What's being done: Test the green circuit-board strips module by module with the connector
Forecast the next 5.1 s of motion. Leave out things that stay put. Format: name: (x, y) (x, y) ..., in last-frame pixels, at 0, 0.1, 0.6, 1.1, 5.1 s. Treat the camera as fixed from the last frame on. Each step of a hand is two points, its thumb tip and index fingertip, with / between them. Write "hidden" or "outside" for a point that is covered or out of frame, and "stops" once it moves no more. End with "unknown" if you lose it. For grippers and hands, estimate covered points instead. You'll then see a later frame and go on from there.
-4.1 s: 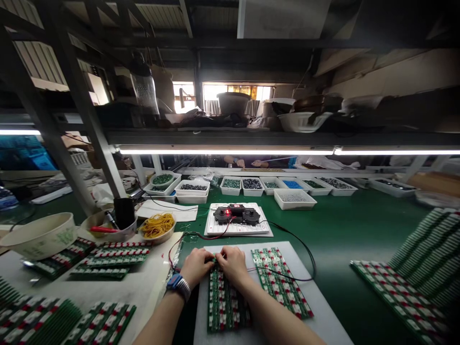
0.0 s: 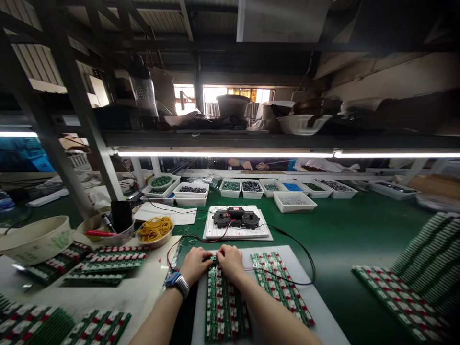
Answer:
green circuit-board panel: (226, 306) (226, 306) (226, 306) (226, 306) outside
green circuit-board panel: (280, 287) (280, 287) (280, 287) (280, 288) outside
test connector with red and black wires: (214, 257) (214, 257) (219, 243) (224, 247) (224, 247)
left hand: (210, 261)/(213, 257) (210, 261)/(213, 257) (206, 248)/(209, 243) (211, 263)/(211, 249) (181, 344)/(209, 320)
right hand: (220, 252)/(218, 256) (219, 252)/(217, 256) (258, 255)/(248, 245) (282, 258)/(275, 252) unknown

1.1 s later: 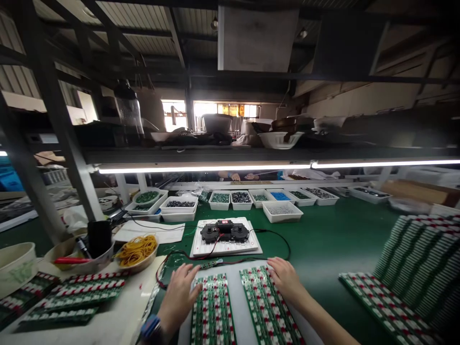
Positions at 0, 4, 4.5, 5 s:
green circuit-board panel: (213, 311) outside outside outside
green circuit-board panel: (270, 307) outside hidden hidden
left hand: (198, 285)/(199, 269) outside outside outside

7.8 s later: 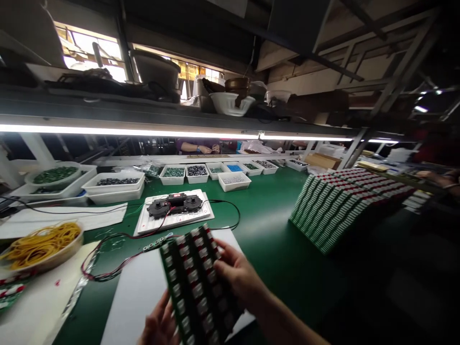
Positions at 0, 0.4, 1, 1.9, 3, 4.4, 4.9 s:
green circuit-board panel: (203, 286) (167, 311) (214, 270) (211, 272) stops
green circuit-board panel: (195, 289) (155, 317) (147, 301) (144, 301) (130, 305) (141, 295) (141, 295)
right hand: (215, 260)/(211, 236) (188, 292)/(191, 257) (219, 254)/(218, 238) (223, 264)/(211, 260) (221, 262)/(211, 259) (222, 262)/(208, 260) (221, 263)/(207, 261)

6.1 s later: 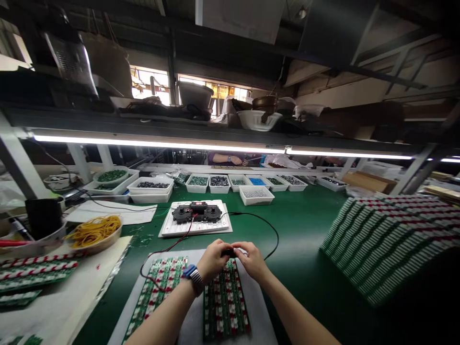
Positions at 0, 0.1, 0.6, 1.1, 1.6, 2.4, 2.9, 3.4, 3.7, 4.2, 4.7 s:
left hand: (226, 255)/(234, 249) (227, 252)/(232, 248) (226, 254)/(230, 249) (226, 255)/(230, 251) (226, 254)/(228, 251) (223, 252)/(225, 249) (225, 253)/(227, 251) (226, 253)/(228, 251) (226, 253)/(228, 251) (226, 261)/(230, 257) (227, 261)/(230, 259)
right hand: (235, 248)/(230, 247) (234, 247)/(229, 247) (235, 248)/(231, 251) (234, 246)/(233, 254) (234, 246)/(232, 253) (232, 246)/(230, 249) (233, 245)/(231, 253) (234, 247)/(231, 253) (234, 248)/(231, 252) (235, 255)/(233, 258) (235, 255)/(234, 260)

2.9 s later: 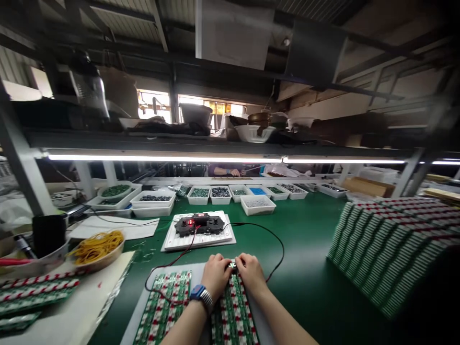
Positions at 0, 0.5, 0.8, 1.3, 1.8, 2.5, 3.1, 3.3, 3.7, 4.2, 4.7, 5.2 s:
test connector with red and black wires: (233, 265) (234, 265) (235, 263) (235, 269) (237, 270) (234, 270) (237, 269) (237, 269) (236, 271) (238, 270) (238, 276) (235, 276)
left hand: (231, 265)/(232, 263) (231, 266)/(233, 263) (231, 265)/(233, 264) (231, 274)/(236, 269) (233, 274)/(236, 272) (232, 275)/(235, 273) (232, 274)/(234, 272) (232, 274)/(234, 272) (233, 274)/(234, 273) (233, 275)/(236, 273) (234, 283)/(236, 281) (233, 284)/(237, 284)
right hand: (238, 257)/(237, 265) (240, 258)/(237, 266) (239, 259)/(236, 264) (240, 267)/(239, 271) (241, 268)/(240, 273) (238, 265)/(238, 271) (240, 264)/(241, 272) (240, 265)/(241, 272) (240, 266)/(241, 272) (240, 269)/(240, 273) (242, 278)/(242, 280) (238, 276)/(243, 279)

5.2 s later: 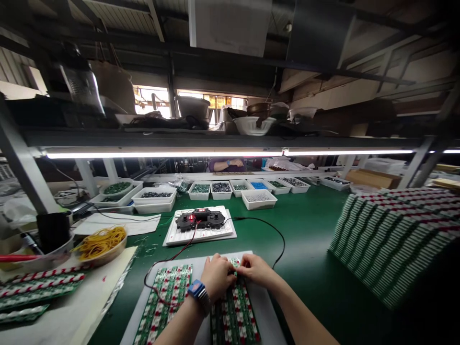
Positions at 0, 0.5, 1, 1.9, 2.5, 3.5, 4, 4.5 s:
test connector with red and black wires: (235, 269) (236, 271) (236, 270) (238, 272) (239, 279) (236, 279) (238, 277) (240, 276)
right hand: (238, 269)/(243, 272) (239, 268)/(243, 271) (241, 270)/(244, 270) (241, 273)/(243, 270) (244, 282)/(244, 280) (237, 279)/(244, 277) (238, 279)/(245, 277) (242, 276)/(246, 279)

